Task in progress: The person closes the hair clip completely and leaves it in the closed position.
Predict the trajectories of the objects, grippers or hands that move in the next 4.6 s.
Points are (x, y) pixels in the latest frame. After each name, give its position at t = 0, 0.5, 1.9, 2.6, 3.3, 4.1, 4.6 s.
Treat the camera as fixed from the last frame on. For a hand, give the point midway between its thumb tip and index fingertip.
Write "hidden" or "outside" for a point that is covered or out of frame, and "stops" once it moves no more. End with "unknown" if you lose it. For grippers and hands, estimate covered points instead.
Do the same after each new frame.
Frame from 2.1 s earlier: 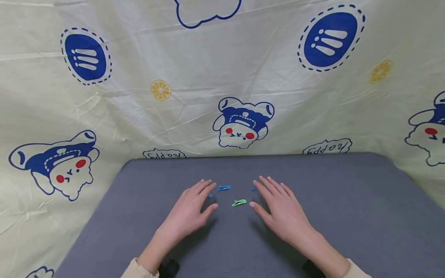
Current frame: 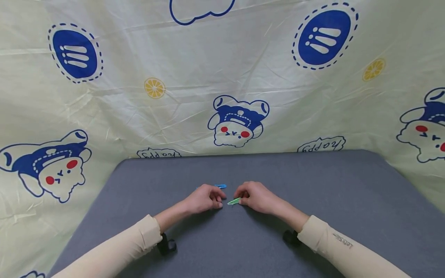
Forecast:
green hair clip: (234, 202) (233, 203) (235, 199) (237, 195) (243, 199) (241, 209) (239, 214)
left hand: (232, 201) (232, 201) (229, 200) (230, 194) (235, 201) (244, 211) (244, 214)
right hand: (245, 198) (245, 200) (246, 198) (249, 195) (254, 200) (253, 209) (250, 213)

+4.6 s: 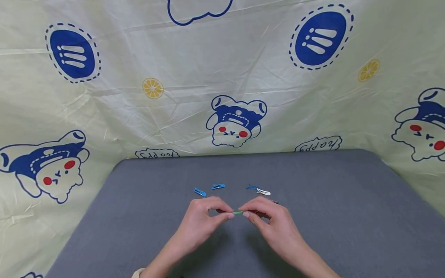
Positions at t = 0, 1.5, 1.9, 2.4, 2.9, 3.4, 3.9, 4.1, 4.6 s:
green hair clip: (238, 212) (239, 210) (240, 210) (237, 212) (235, 214) (226, 217) (220, 216) stops
left hand: (242, 213) (244, 212) (242, 210) (240, 213) (236, 215) (227, 217) (222, 217) stops
right hand: (248, 212) (250, 208) (248, 209) (247, 213) (244, 215) (237, 218) (232, 217) (230, 216) (229, 219)

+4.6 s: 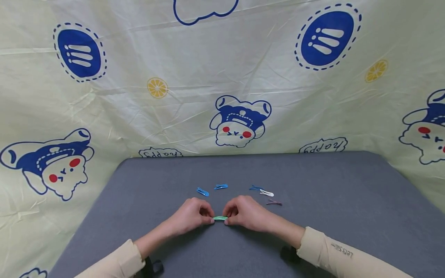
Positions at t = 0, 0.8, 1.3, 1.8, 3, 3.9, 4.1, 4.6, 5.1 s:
blue hair clip: (221, 187) (221, 187) (221, 187) (221, 187) (219, 187) (219, 187) (221, 185) (225, 182) (231, 179)
left hand: (222, 219) (222, 221) (217, 200) (218, 185) (221, 185) (220, 185) (219, 184) (222, 181) (226, 179)
right hand: (232, 220) (233, 222) (234, 206) (235, 190) (230, 184) (232, 186) (233, 183) (237, 180) (243, 179)

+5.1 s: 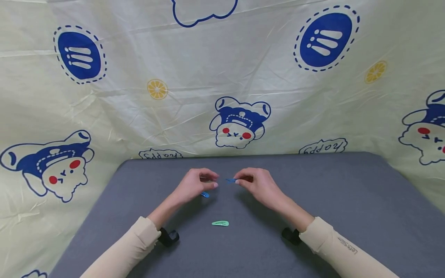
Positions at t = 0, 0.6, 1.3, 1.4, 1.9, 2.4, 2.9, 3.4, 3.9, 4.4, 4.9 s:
blue hair clip: (231, 180) (239, 183) (247, 198) (247, 199) (242, 206) (241, 207) (242, 210) stops
left hand: (226, 180) (231, 184) (236, 195) (237, 197) (246, 208) stops
right hand: (243, 180) (251, 184) (259, 197) (259, 198) (254, 205) (254, 207) (253, 209) (253, 209) (257, 207) (253, 206) (253, 210)

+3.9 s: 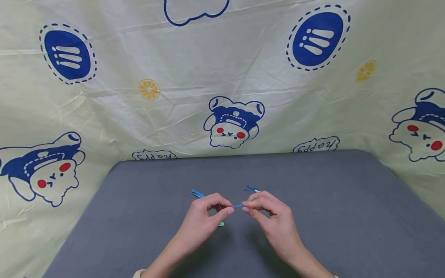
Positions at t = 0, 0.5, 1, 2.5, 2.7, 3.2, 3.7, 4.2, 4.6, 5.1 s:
blue hair clip: (238, 206) (238, 207) (239, 210) (237, 219) stops
left hand: (242, 207) (240, 207) (239, 209) (238, 220) (238, 221) (238, 222) (237, 217) (242, 203) (242, 191) (243, 187)
right hand: (251, 207) (248, 205) (248, 210) (247, 218) (247, 219) (248, 220) (251, 221) (258, 213) (269, 190) (267, 185)

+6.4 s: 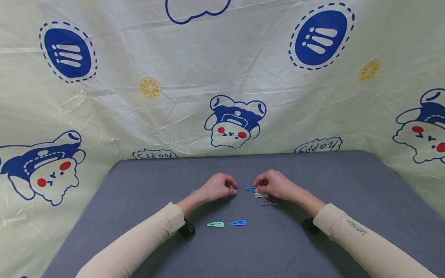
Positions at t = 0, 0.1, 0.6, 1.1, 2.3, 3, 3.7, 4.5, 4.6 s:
blue hair clip: (251, 189) (251, 189) (253, 184) (251, 182) (249, 197) (247, 209) (242, 214) stops
left hand: (244, 189) (244, 189) (242, 186) (238, 182) (233, 199) (240, 210) (248, 216) (244, 214) (244, 216)
right hand: (262, 189) (263, 188) (262, 183) (261, 181) (261, 196) (258, 208) (253, 214) stops

